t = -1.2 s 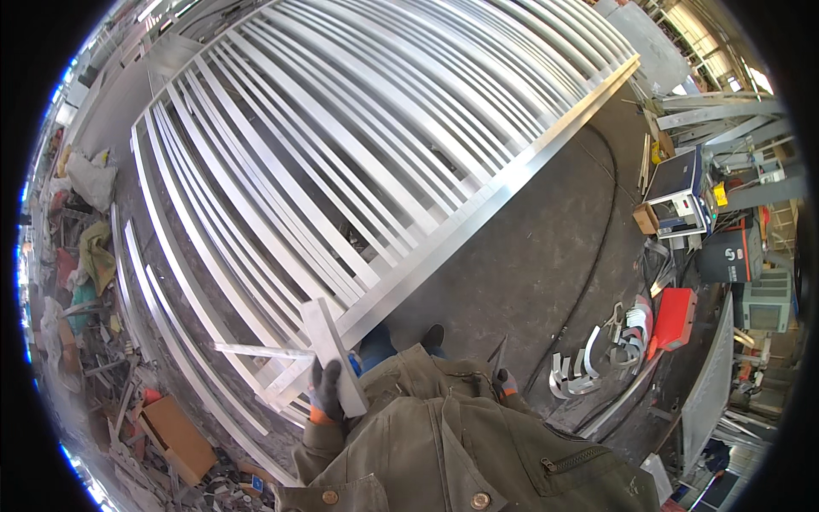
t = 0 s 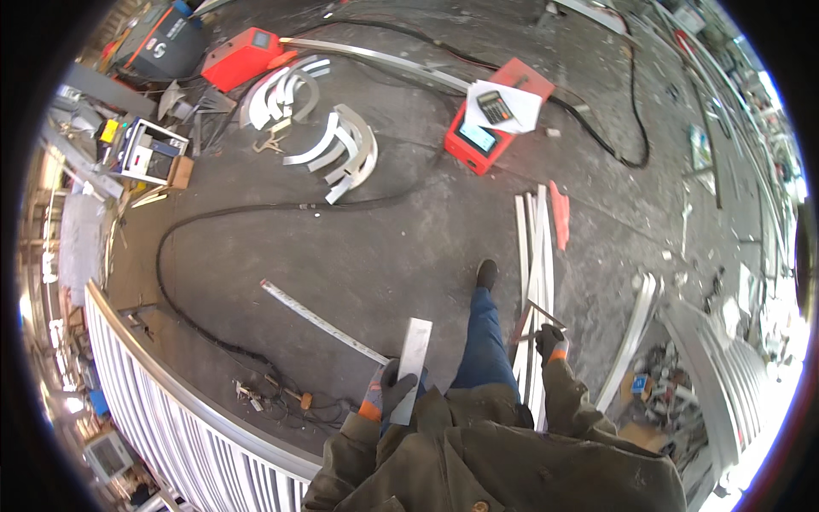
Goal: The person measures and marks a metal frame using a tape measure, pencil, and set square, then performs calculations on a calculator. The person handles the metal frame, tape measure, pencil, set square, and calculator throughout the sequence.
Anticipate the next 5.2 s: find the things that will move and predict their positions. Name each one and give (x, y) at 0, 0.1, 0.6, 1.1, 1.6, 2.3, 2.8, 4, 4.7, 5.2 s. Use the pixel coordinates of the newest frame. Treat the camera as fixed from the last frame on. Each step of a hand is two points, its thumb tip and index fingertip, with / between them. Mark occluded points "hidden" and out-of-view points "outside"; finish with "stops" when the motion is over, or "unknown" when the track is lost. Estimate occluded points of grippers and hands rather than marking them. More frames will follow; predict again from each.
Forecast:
short flat aluminium bar: (411, 369) (424, 349) (423, 224) (413, 177) (413, 177) hidden hidden hidden hidden hidden
steel ruler: (325, 324) (340, 300) (368, 178) (382, 151) hidden hidden hidden hidden hidden hidden
metal triangular set square: (535, 323) (535, 300) (471, 209) (420, 168) (420, 168) hidden hidden hidden hidden hidden
left hand: (413, 377)/(411, 371) (429, 352)/(424, 347) (428, 222)/(412, 219) (415, 186)/(400, 177) (436, 320)/(436, 323) (448, 364)/(453, 358) unknown
right hand: (542, 326)/(540, 325) (539, 312)/(537, 309) (479, 231)/(476, 227) (441, 195)/(437, 191) (499, 203)/(496, 204) (331, 212)/(334, 207) (245, 298)/(252, 299) (243, 392)/(248, 393) (254, 322)/(258, 319) (212, 261)/(219, 264)

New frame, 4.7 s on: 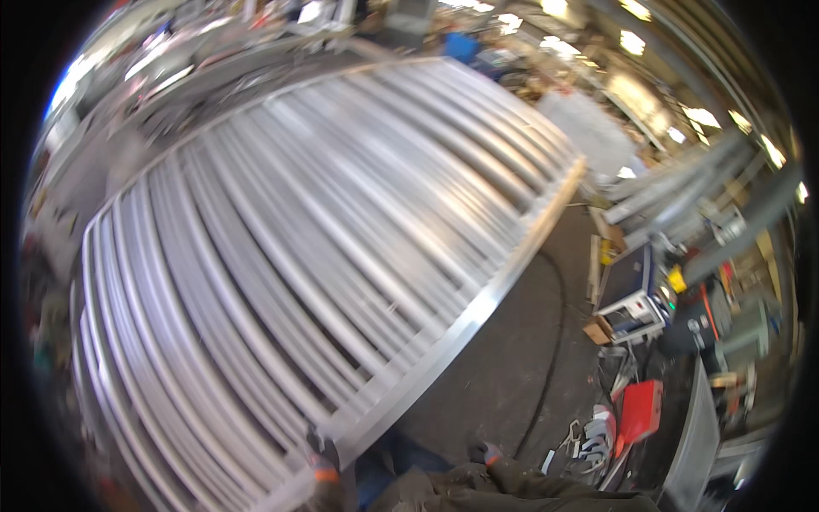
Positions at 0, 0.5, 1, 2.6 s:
long aluminium square tube: hidden (431, 150) (431, 150) (453, 189)
long aluminium square tube: hidden (480, 127) (480, 127) (487, 162)
left hand: (326, 436)/(307, 423) (425, 356)/(421, 346) (489, 307)/(487, 302) (533, 202)/(518, 199)
right hand: (475, 447)/(472, 444) (539, 417)/(532, 422) (582, 328)/(577, 327) (534, 197)/(528, 191)

